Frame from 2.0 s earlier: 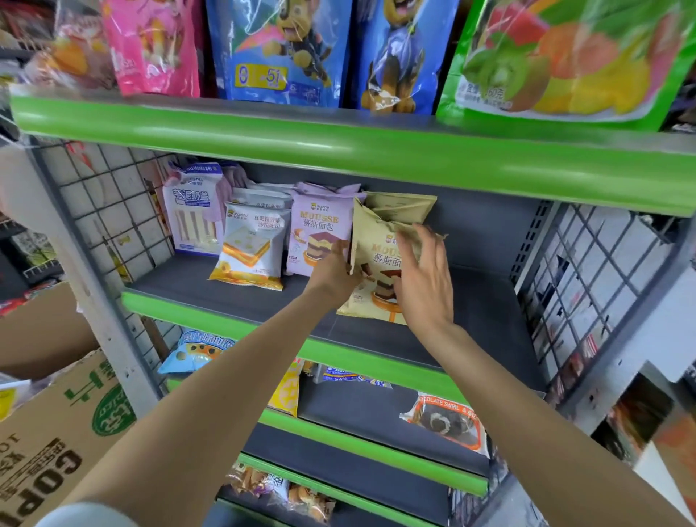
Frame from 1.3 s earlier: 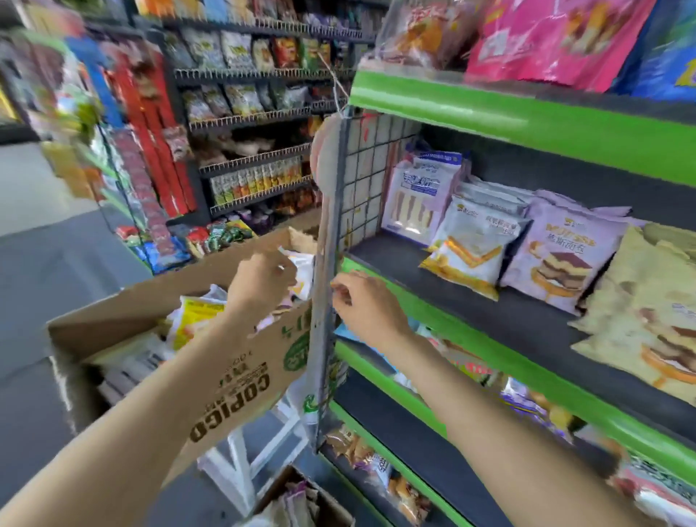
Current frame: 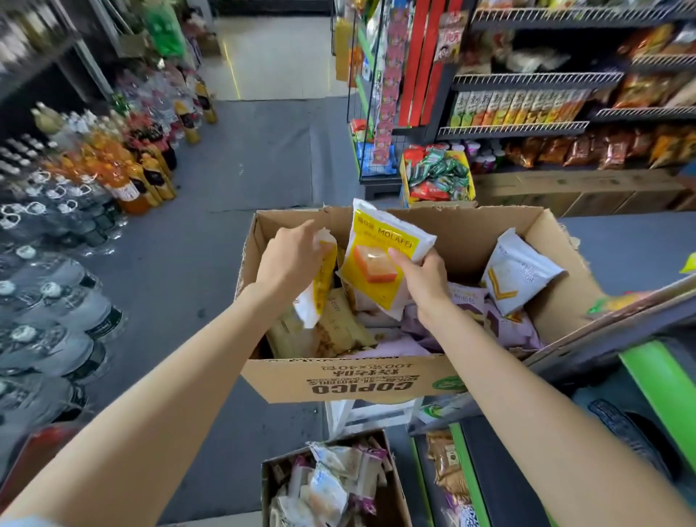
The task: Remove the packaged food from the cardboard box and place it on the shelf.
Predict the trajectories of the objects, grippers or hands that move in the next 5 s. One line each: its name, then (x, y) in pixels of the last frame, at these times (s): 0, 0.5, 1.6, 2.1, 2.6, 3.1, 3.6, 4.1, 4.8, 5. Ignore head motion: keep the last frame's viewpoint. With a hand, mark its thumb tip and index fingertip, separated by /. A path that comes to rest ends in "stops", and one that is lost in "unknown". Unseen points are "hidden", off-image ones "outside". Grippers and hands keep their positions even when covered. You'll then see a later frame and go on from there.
yellow Molafei toast bag: (381, 261) (379, 163) outside hidden hidden hidden hidden hidden hidden hidden
yellow Molafei toast bag: (315, 280) (369, 295) hidden hidden hidden outside hidden hidden hidden hidden
purple mousse bread bag: (457, 306) (457, 306) (457, 306) (457, 306) (457, 306) (457, 306) (457, 306) (457, 306) (454, 320) (434, 322)
left hand: (324, 236)/(317, 236) (367, 160)/(357, 176) outside unknown
right hand: (393, 247)/(401, 243) (444, 239)/(461, 208) unknown

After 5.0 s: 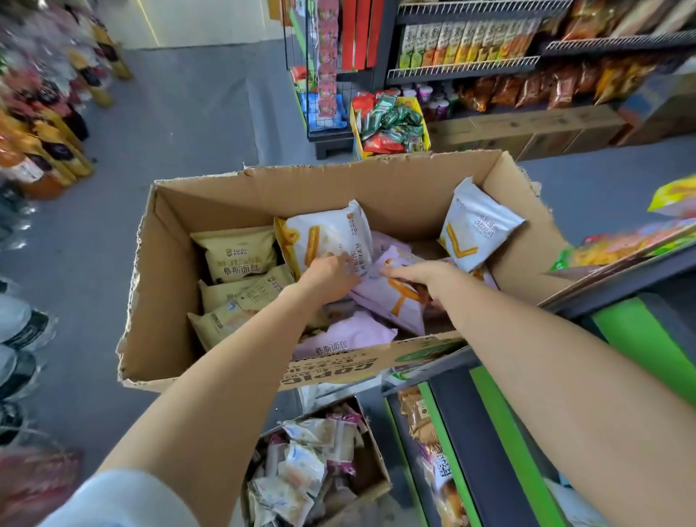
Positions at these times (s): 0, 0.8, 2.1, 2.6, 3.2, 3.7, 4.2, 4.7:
white sandwich bread bag: (326, 241) (333, 262) hidden hidden hidden hidden hidden hidden
purple mousse bread bag: (391, 291) (393, 253) hidden hidden hidden hidden hidden hidden
left hand: (357, 274)/(349, 257) (348, 266)/(313, 239) unknown
right hand: (381, 265)/(409, 270) (376, 243)/(425, 238) unknown

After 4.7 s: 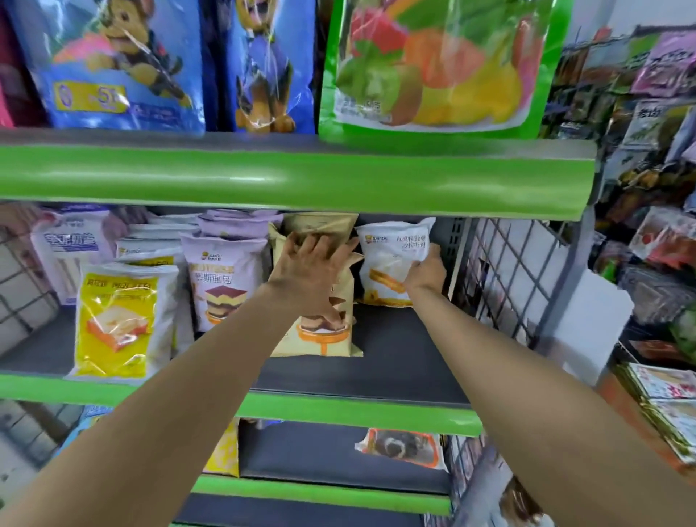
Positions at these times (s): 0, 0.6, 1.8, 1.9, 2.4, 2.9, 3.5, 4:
pale green mousse bread bag: (315, 302) (315, 300) hidden hidden hidden hidden hidden (289, 315)
white sandwich bread bag: (391, 261) (398, 233) stops
left hand: (343, 320)/(355, 230) (284, 269)/(278, 234) outside outside outside outside outside outside
right hand: (422, 264)/(429, 251) (338, 234)/(323, 213) outside outside outside outside outside outside

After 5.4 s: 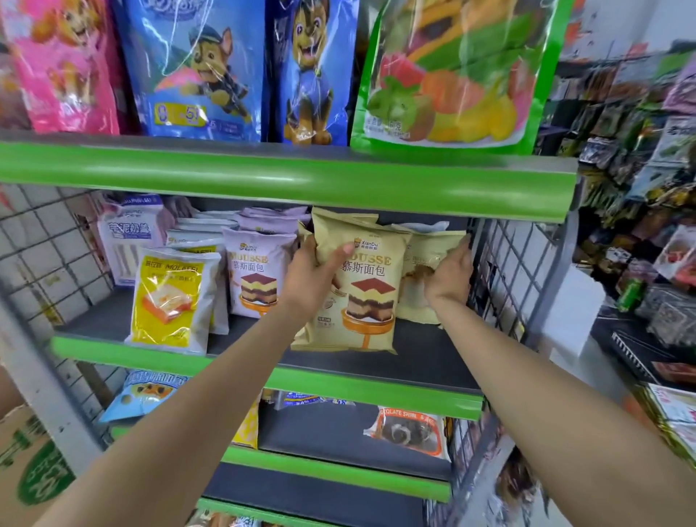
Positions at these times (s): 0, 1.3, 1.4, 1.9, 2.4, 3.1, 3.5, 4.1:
pale yellow cream bun bag: (426, 274) (425, 236) stops
pale green mousse bread bag: (359, 285) (407, 291) (407, 293) (369, 304) stops
left hand: (351, 242)/(337, 250) (396, 300)/(399, 241) (380, 285)/(382, 237) (21, 351)/(31, 354) outside outside outside outside
right hand: (427, 274)/(469, 238) (420, 282)/(424, 242) (395, 280)/(405, 244) (61, 364)/(60, 361) outside outside outside outside

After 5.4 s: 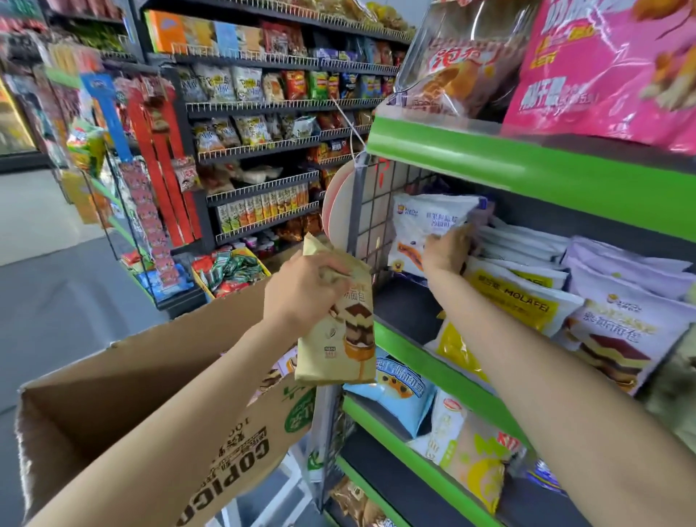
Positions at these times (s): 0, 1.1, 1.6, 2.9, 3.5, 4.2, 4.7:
pale green mousse bread bag: (337, 315) (383, 307) (600, 358) outside stops
white bag with orange toast picture: (426, 237) (439, 264) (456, 230) stops
white sandwich bread bag: (299, 313) (299, 313) (299, 313) (299, 313) (299, 313) (272, 319) (258, 318)
purple mousse bread bag: (253, 375) (253, 375) (253, 375) (253, 375) (253, 375) (257, 372) (211, 347)
left hand: (349, 276)/(351, 272) (410, 269)/(406, 262) (691, 380)/(586, 244) (443, 337)/(450, 333) (213, 339)/(206, 338) (251, 369)/(238, 374) (214, 334)/(197, 345)
right hand: (436, 234)/(473, 226) (435, 232)/(434, 219) (690, 347)/(695, 331) (490, 376)/(478, 352) (264, 331)/(267, 312) (282, 321)/(279, 307) (269, 301)/(257, 300)

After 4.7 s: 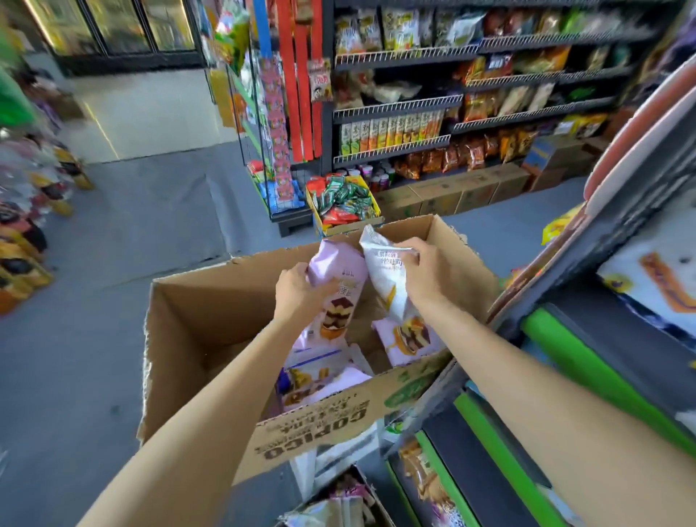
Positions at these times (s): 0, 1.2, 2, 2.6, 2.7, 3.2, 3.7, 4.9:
white sandwich bread bag: (388, 272) outside outside outside outside outside outside hidden
purple mousse bread bag: (333, 296) outside outside hidden hidden outside hidden hidden
left hand: (336, 278)/(315, 285) outside/(676, 257) outside unknown
right hand: (408, 255)/(392, 250) outside outside unknown

